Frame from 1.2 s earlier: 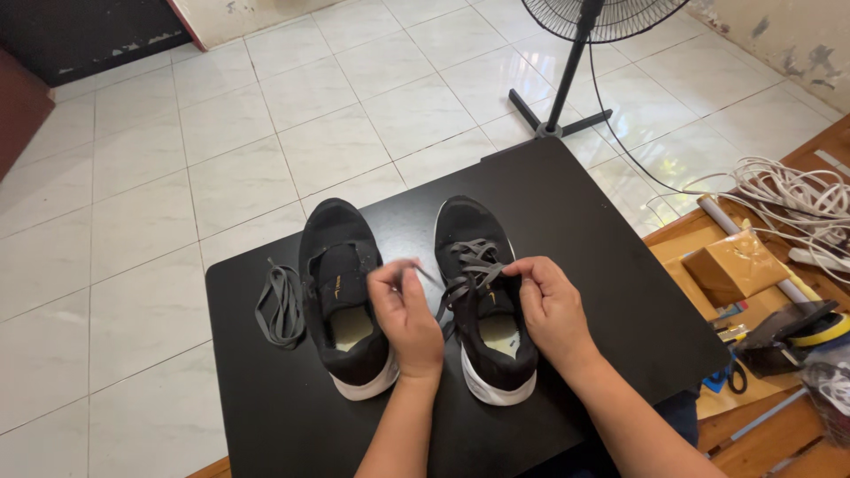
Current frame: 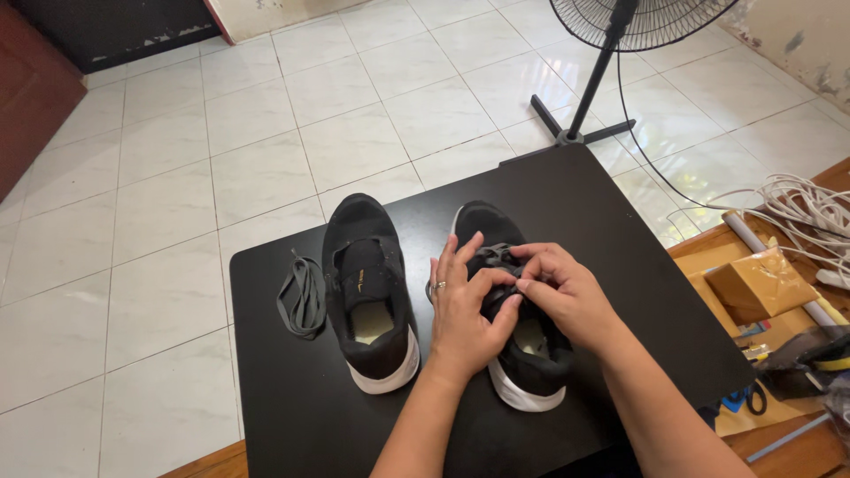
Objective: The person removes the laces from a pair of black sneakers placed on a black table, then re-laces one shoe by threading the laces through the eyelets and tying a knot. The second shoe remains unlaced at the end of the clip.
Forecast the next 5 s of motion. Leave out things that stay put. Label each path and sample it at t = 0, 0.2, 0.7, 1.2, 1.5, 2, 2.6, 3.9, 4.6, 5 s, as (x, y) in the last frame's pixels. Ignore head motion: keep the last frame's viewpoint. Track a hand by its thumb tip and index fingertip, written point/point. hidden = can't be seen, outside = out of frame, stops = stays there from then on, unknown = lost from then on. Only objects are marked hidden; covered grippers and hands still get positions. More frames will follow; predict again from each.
gray shoelace: (499, 268) (510, 275) (506, 276) (524, 278) (514, 280) (516, 275) (515, 273) (510, 267) (509, 263) (510, 270)
left hand: (518, 300)/(508, 280) (520, 305)/(503, 285) (509, 305)/(496, 284) (515, 305)/(503, 287) (517, 306)/(504, 295) (516, 307)/(503, 293) (508, 303)/(496, 283) (494, 279)/(495, 278) (526, 291)/(521, 287) (472, 266)/(482, 272)
right hand: (524, 284)/(527, 288) (553, 263)/(550, 272) (536, 285)/(535, 274) (568, 248)/(556, 248) (566, 256)/(569, 248) (561, 254)/(559, 258) (597, 257)/(603, 248) (549, 289)/(547, 275) (548, 285)/(555, 278) (552, 281)/(557, 276)

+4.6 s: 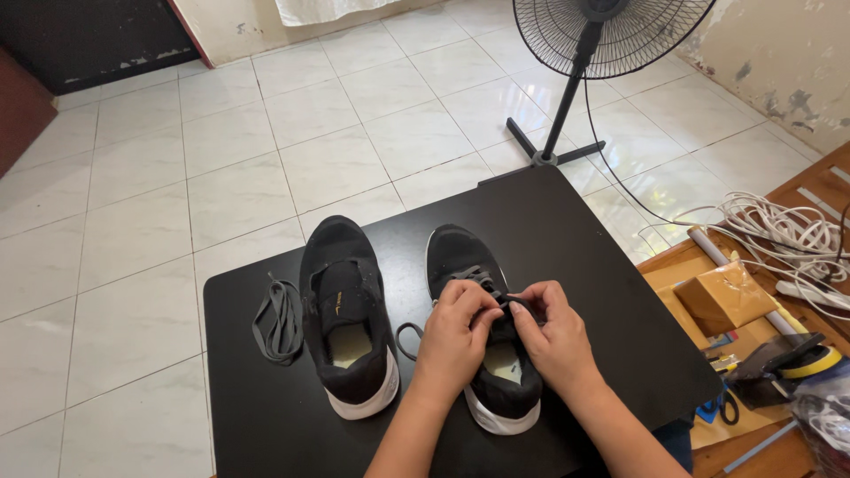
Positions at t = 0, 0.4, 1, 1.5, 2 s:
left hand: (495, 311)/(490, 307) (442, 288)/(452, 293) (498, 321)/(491, 319) (492, 318)/(483, 302) (467, 313)/(471, 320)

